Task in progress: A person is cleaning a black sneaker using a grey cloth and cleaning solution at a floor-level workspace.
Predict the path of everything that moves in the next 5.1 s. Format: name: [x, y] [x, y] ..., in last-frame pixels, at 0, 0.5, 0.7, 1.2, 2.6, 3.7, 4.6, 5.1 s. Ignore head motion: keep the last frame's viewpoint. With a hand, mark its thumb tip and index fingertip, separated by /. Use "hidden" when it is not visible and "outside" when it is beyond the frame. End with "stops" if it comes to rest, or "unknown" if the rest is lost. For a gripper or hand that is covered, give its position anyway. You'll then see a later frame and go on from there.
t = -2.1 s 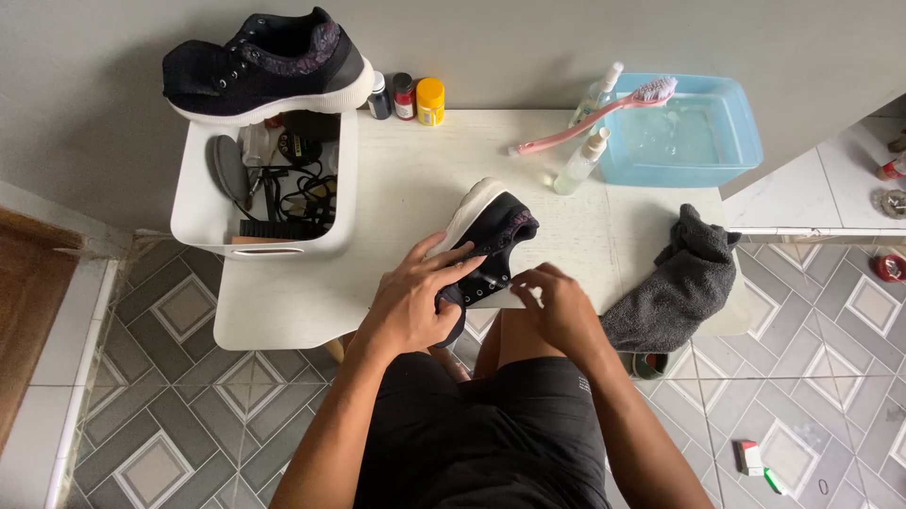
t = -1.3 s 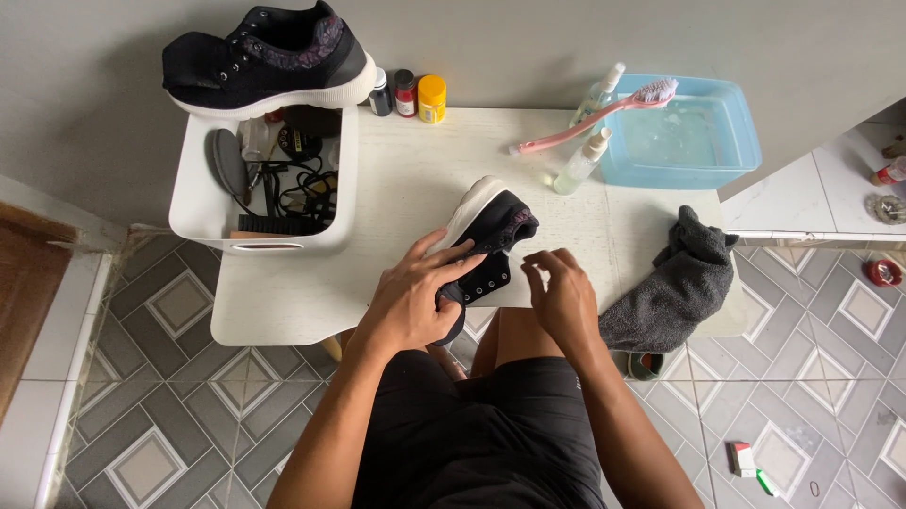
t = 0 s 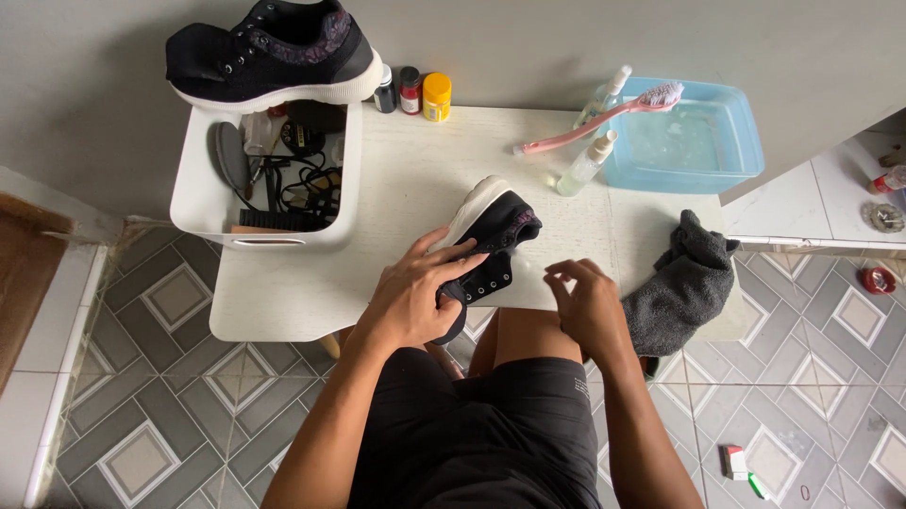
small white toothbrush: [541, 271] [523, 297] [495, 312] [518, 302] [697, 171] [522, 261] [541, 260] [516, 280]
left hand: [443, 299]/[482, 256] [443, 298]/[482, 255] [444, 299]/[484, 254] [445, 296]/[484, 251] [446, 297]/[482, 252] [438, 293]/[476, 247] [435, 288]/[476, 239] [431, 289]/[470, 241]
right hand: [553, 278]/[548, 272] [536, 303]/[530, 296] [509, 325]/[508, 320] [526, 310]/[524, 305] [715, 184]/[711, 182] [532, 261]/[527, 259] [552, 261]/[546, 258] [562, 253]/[574, 236]

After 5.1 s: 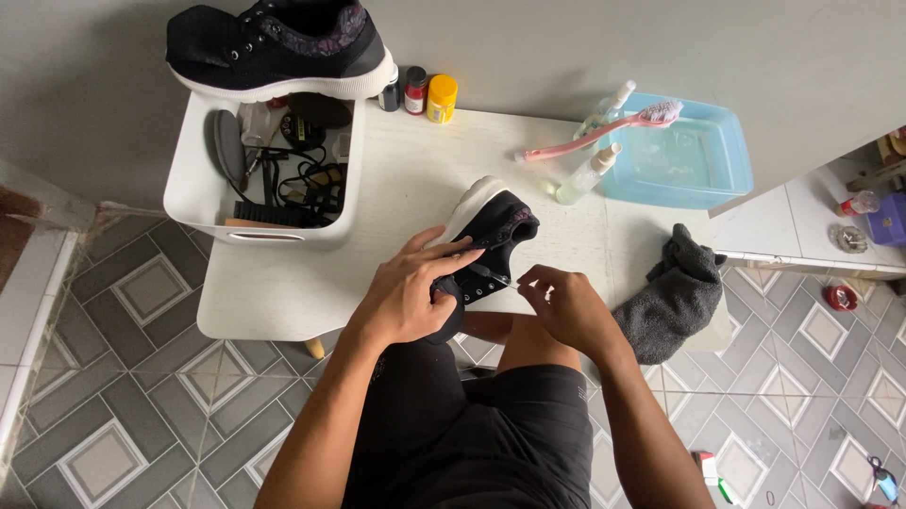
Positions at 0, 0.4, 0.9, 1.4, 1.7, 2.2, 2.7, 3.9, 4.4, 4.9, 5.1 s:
small white toothbrush: [515, 287] [584, 253] [581, 249] [581, 249] [581, 249] [581, 249] [581, 249] [578, 249] [711, 177] [704, 183] [638, 241]
clear spray bottle: [586, 175] [586, 175] [604, 176] [533, 268] [531, 255] [528, 269] [500, 289] [586, 169] stops
right hand: [560, 263]/[572, 247] [584, 250]/[622, 224] [609, 163]/[659, 133] [521, 281]/[523, 239] [519, 268]/[521, 230] [518, 281]/[521, 245] [489, 303]/[488, 266] [585, 264]/[594, 249] [727, 190]/[726, 180] [714, 193]/[709, 189] [663, 248]/[654, 253]

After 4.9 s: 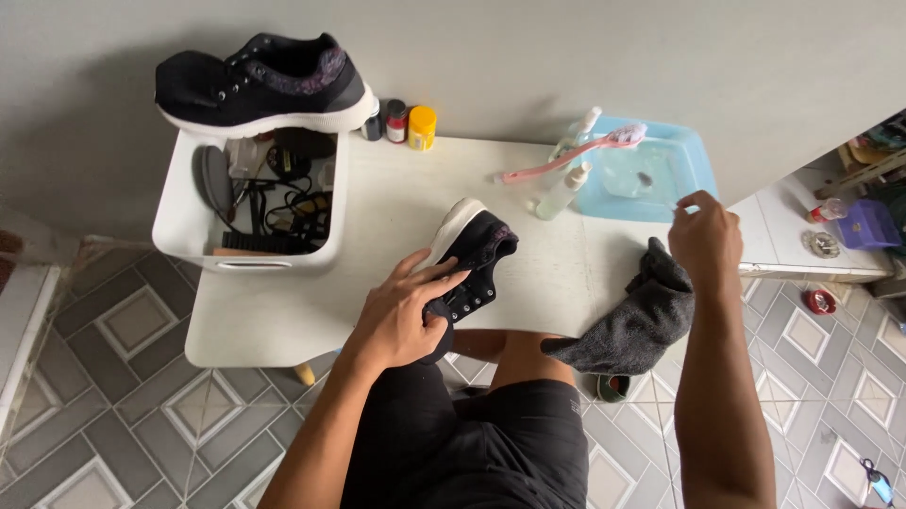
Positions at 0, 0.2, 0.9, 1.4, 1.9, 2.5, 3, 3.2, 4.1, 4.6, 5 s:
small white toothbrush: [674, 205] [615, 262] [515, 280] [518, 270] [532, 277] [528, 287] [511, 316] [488, 336] [506, 353] [505, 317] [480, 332]
left hand: [429, 317]/[465, 271] [427, 320]/[466, 275] [428, 321]/[465, 277] [425, 320]/[465, 277] [423, 318]/[463, 277] [423, 317]/[466, 275] [429, 323]/[468, 283] [430, 324]/[467, 285] [434, 332]/[472, 290] stops
right hand: [683, 214]/[679, 211] [639, 269]/[631, 274] [521, 281]/[514, 279] [529, 279]/[522, 275] [541, 277]/[533, 274] [542, 291]/[536, 289] [524, 329]/[519, 319] [505, 352]/[501, 346] [525, 367]/[521, 370] [518, 324]/[511, 322] [490, 334]/[481, 329]

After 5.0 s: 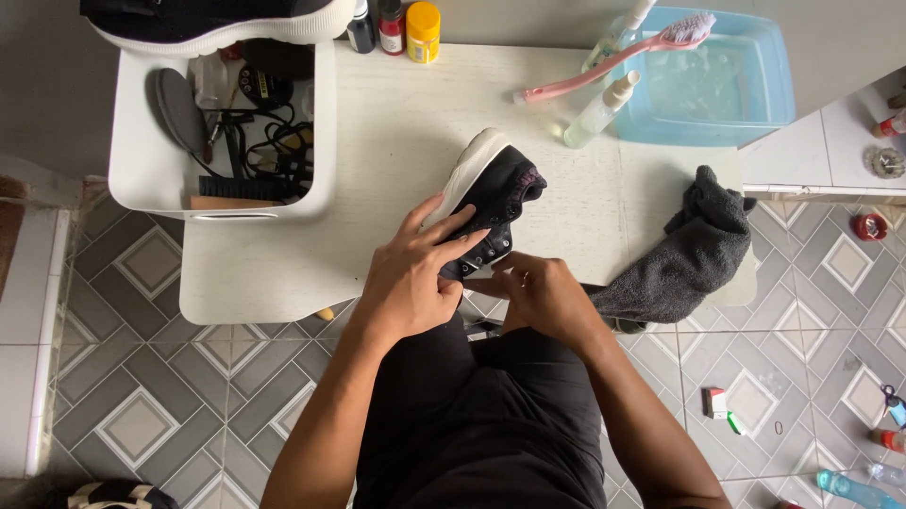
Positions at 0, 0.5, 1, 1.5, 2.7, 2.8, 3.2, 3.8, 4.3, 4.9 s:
small white toothbrush: [495, 274] [494, 273] [500, 280] [511, 288] [544, 216] [540, 217] [524, 237] [541, 226] [529, 246] [560, 231]
left hand: [440, 281]/[485, 234] [441, 279]/[486, 231] [444, 276]/[487, 227] [446, 278]/[488, 229] [433, 270]/[480, 220] [432, 271]/[480, 219] [428, 266]/[478, 212] stops
right hand: [507, 277]/[497, 272] [507, 273]/[498, 271] [512, 292]/[508, 291] [521, 298]/[517, 298] [551, 221]/[543, 219] [544, 224]/[540, 219] [535, 241]/[527, 237] [553, 226]/[544, 224] [550, 248]/[542, 249] [567, 231]/[563, 230]

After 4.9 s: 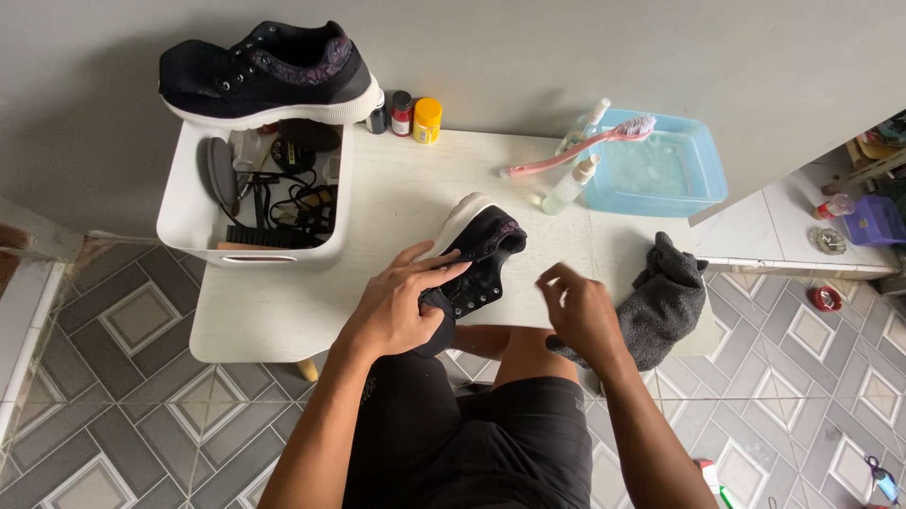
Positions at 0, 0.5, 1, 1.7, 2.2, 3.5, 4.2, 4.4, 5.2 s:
small white toothbrush: [541, 284] [520, 306] [520, 320] [516, 322] [522, 293] [513, 292] [507, 311] [525, 293] [535, 302]
right hand: [547, 285]/[543, 284] [533, 306]/[530, 313] [536, 319]/[531, 325] [536, 325]/[533, 333] [531, 291]/[527, 291] [520, 293]/[516, 293] [515, 319]/[509, 319] [538, 303]/[536, 303] [546, 318]/[543, 319]

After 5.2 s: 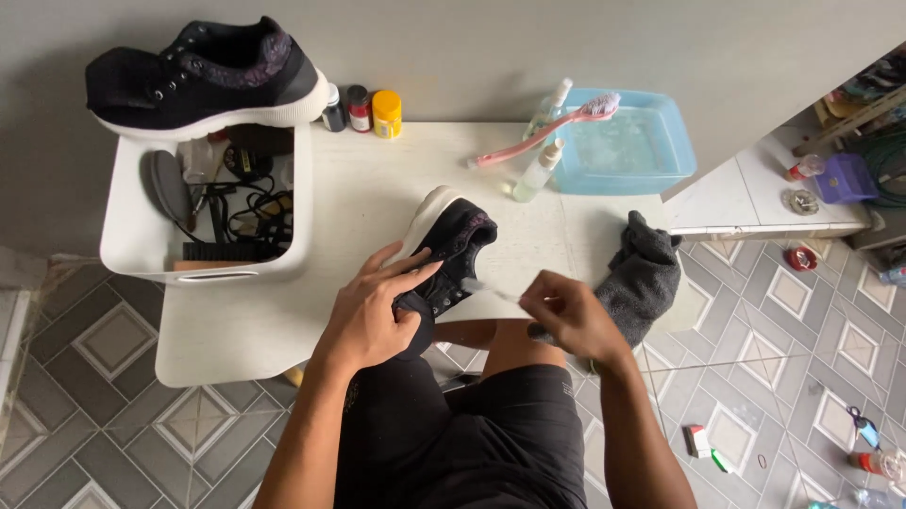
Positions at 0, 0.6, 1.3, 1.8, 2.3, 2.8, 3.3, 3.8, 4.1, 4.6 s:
small white toothbrush: [504, 296] [604, 197] [585, 202] stops
dark grey cloth: [636, 283] [636, 283] [645, 287] [504, 296] [513, 304] [483, 313] [456, 306] [649, 238] [531, 272] [535, 278]
right hand: [525, 305]/[523, 306] [603, 230]/[622, 212] [692, 282]/[686, 281] [452, 306]/[449, 303] [446, 291]/[449, 276] [441, 305]/[439, 297] [472, 310]/[471, 329] [732, 262]/[745, 226] [551, 275]/[573, 247] [559, 300]/[570, 294]

